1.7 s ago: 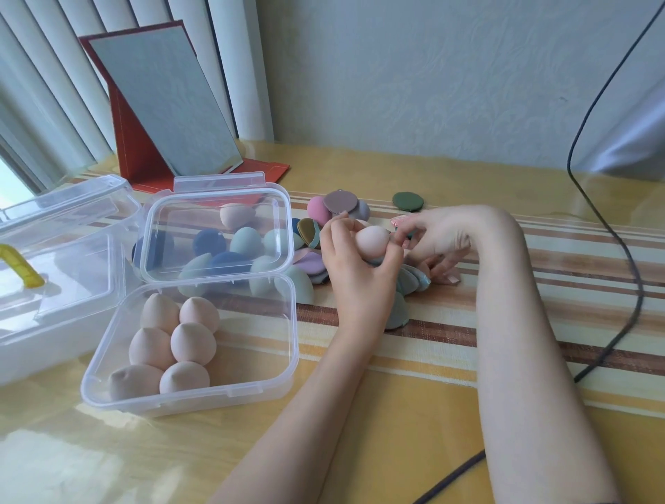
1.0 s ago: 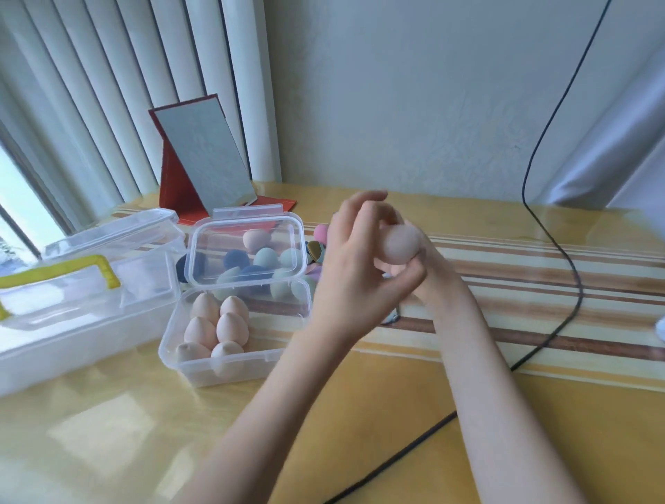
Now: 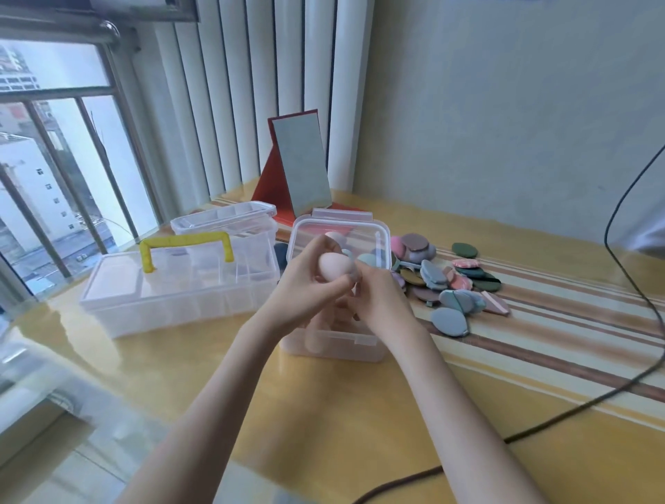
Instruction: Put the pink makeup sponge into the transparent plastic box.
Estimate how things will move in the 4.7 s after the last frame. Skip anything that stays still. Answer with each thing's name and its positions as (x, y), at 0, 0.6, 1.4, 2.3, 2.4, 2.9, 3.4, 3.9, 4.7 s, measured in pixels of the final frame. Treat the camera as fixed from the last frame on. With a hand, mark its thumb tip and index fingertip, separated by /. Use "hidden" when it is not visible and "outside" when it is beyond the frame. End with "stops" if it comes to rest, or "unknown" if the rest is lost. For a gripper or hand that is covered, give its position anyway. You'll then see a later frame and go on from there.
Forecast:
pale pink makeup sponge: (335, 266) (342, 283) (335, 278) (339, 283) (342, 291) (344, 295) (356, 311) (345, 334) (348, 335)
left hand: (353, 276)/(340, 262) (352, 298)/(346, 273) (341, 287)/(332, 270) (347, 303)/(342, 274) (352, 313)/(344, 282) (355, 320)/(345, 284) (343, 310)/(346, 299) (344, 303)/(349, 290) (316, 288)/(335, 280)
right hand: (345, 293)/(346, 280) (355, 290)/(349, 268) (365, 300)/(354, 300) (353, 306)/(356, 298) (360, 309)/(355, 302) (334, 307)/(351, 285) (360, 314)/(346, 305) (346, 323)/(341, 306) (370, 294)/(354, 290)

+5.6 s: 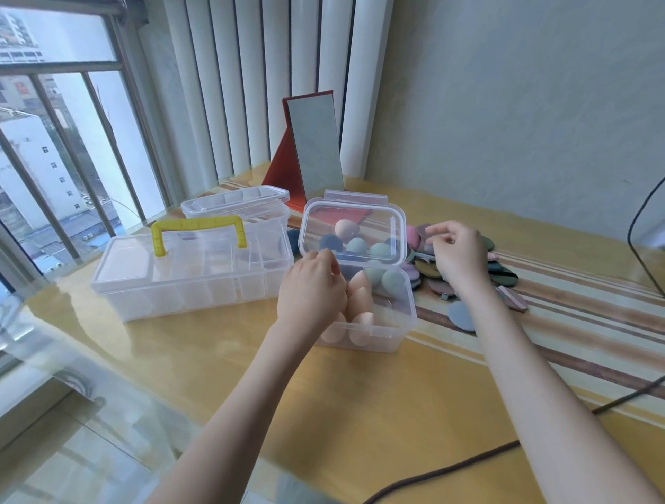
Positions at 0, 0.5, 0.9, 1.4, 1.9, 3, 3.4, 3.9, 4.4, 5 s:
pale pink makeup sponge: (346, 230) (346, 230) (374, 236) (413, 244) (423, 246) (394, 232) (403, 236) (394, 234) (400, 235) (334, 236)
bright pink makeup sponge: (412, 236) (412, 236) (412, 236) (412, 236) (412, 236) (431, 229) (413, 230) hidden hidden hidden
lavender makeup sponge: (446, 243) (446, 243) (446, 243) hidden hidden hidden hidden (432, 235) (436, 237) (386, 275)
left hand: (329, 266)/(333, 266) (325, 264)/(327, 264) (327, 267)/(329, 266) (326, 263)/(331, 263) (430, 261)/(428, 221) (409, 219)/(390, 224) (427, 235)/(408, 242) (418, 229)/(382, 229) (421, 229)/(386, 229) (361, 219)/(337, 236)
right hand: (444, 242)/(425, 234) (386, 226)/(379, 232) unknown

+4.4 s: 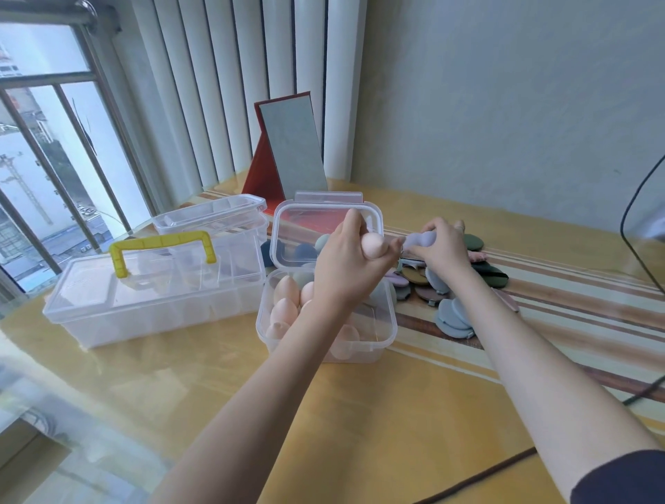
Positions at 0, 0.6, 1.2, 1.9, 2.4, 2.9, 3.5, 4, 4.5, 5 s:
pale pink makeup sponge: (374, 245) (301, 254) (316, 258) (332, 266) (332, 267) (332, 267) (367, 278) (370, 324) (381, 304) (370, 329)
bright pink makeup sponge: hidden hidden (346, 272) (359, 300) (369, 319) (367, 320) (366, 336) stops
lavender makeup sponge: (420, 240) (359, 291) (361, 306) stops
left hand: (399, 236)/(363, 237) (332, 230)/(310, 247) (347, 244)/(332, 256) (368, 260)/(351, 273) unknown
right hand: (405, 245)/(424, 235) (347, 293)/(347, 276) (359, 288)/(357, 280) (348, 283)/(352, 270) (367, 307)/(367, 297) (371, 303)/(358, 292) (358, 294)/(355, 269) (371, 330)/(358, 311) (374, 312)/(374, 291) (389, 322)/(360, 335)

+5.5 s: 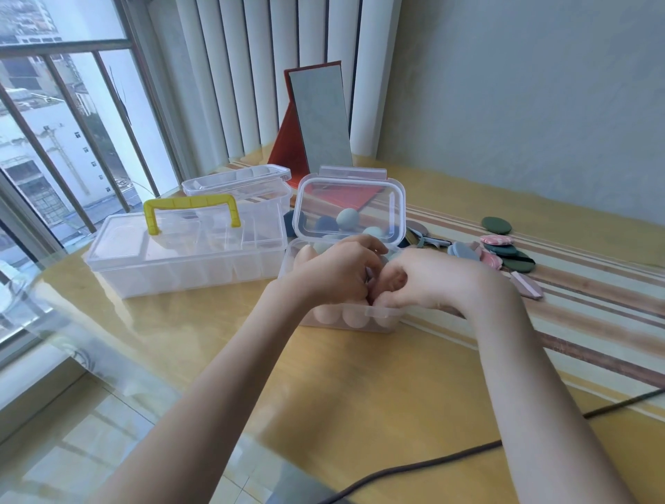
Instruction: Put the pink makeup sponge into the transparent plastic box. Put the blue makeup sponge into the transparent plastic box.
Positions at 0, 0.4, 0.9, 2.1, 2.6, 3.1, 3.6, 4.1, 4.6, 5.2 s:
left hand: (372, 282)/(378, 281) (371, 285)/(374, 291) (369, 294)/(367, 294) (349, 263)/(361, 263) (360, 296)/(362, 290) (360, 295)/(362, 287) (312, 228)/(313, 219) (271, 224)/(277, 196) (312, 268)/(326, 263) (332, 321)/(327, 267)
right hand: (376, 303)/(369, 306) (387, 291)/(379, 291) (386, 304)/(377, 310) (390, 274)/(386, 280) (373, 285)/(372, 280) (386, 247)/(379, 244) (378, 233)/(394, 208) (431, 207)/(406, 237) (385, 261)/(378, 252) (345, 327)/(349, 261)

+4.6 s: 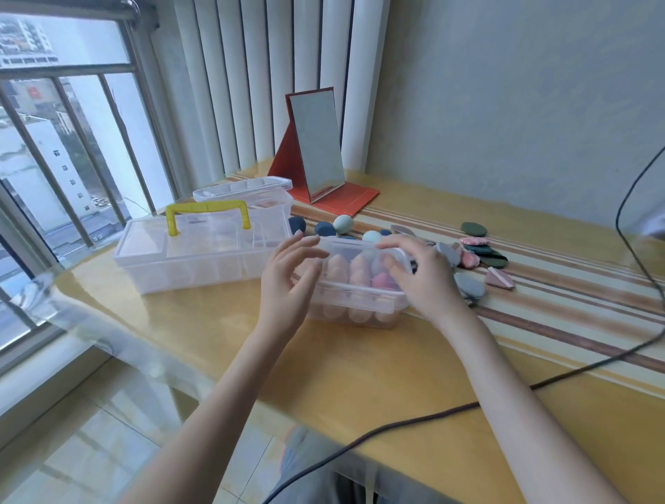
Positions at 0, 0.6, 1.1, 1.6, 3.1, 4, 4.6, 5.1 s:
clear plastic box with hinged lid: (353, 281) (347, 280) (352, 278) (549, 256) (574, 280) stops
clear plastic box with hinged lid: (244, 193) (244, 193) (244, 193) (244, 193) (244, 193) (248, 188) (255, 155) (315, 216)
left hand: (319, 259)/(330, 256) (337, 305)/(330, 261) (337, 310)/(328, 264) (528, 293)/(513, 246) (334, 248)/(338, 218) (209, 164)/(192, 172) (224, 136)/(210, 154) (257, 165)/(249, 214)
right hand: (380, 254)/(374, 247) (348, 310)/(349, 255) (350, 313)/(348, 263) (563, 291)/(559, 259) (363, 244)/(358, 205) (274, 170)/(282, 161) (288, 142)/(300, 142) (367, 195)/(372, 196)

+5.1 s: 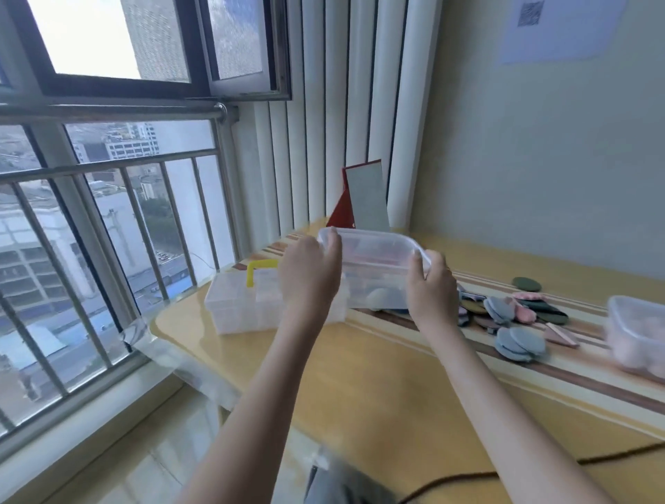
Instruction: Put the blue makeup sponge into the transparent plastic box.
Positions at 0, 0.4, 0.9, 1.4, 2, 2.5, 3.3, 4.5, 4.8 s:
clear plastic box with hinged lid: (372, 268) (372, 337) (367, 349) (361, 346) (363, 358) stops
pale blue makeup sponge: (433, 322) (433, 322) (433, 322) (433, 322) (433, 322) (425, 319) hidden (391, 318) (387, 320)
pale green makeup sponge: (422, 305) (422, 305) (422, 305) (422, 305) (422, 305) (422, 305) hidden (367, 305) (365, 300)
pale blue-green makeup sponge: (423, 291) (423, 291) (423, 291) (423, 291) (423, 291) (423, 291) hidden (358, 284) (355, 296)
left hand: (327, 227)/(319, 266) (307, 293)/(308, 339) (318, 317)/(332, 312) (310, 322)/(302, 290) (349, 325)/(356, 312) (369, 310)/(377, 286) (368, 318)/(377, 285) (379, 319)/(367, 256) (369, 316)/(371, 276)
right hand: (419, 250)/(422, 251) (427, 299)/(427, 305) (432, 307)/(433, 344) (425, 316)/(423, 289) (351, 343)/(348, 296) (411, 313)/(422, 292) (416, 302)/(412, 289) (353, 295)/(356, 275) (353, 296)/(350, 283)

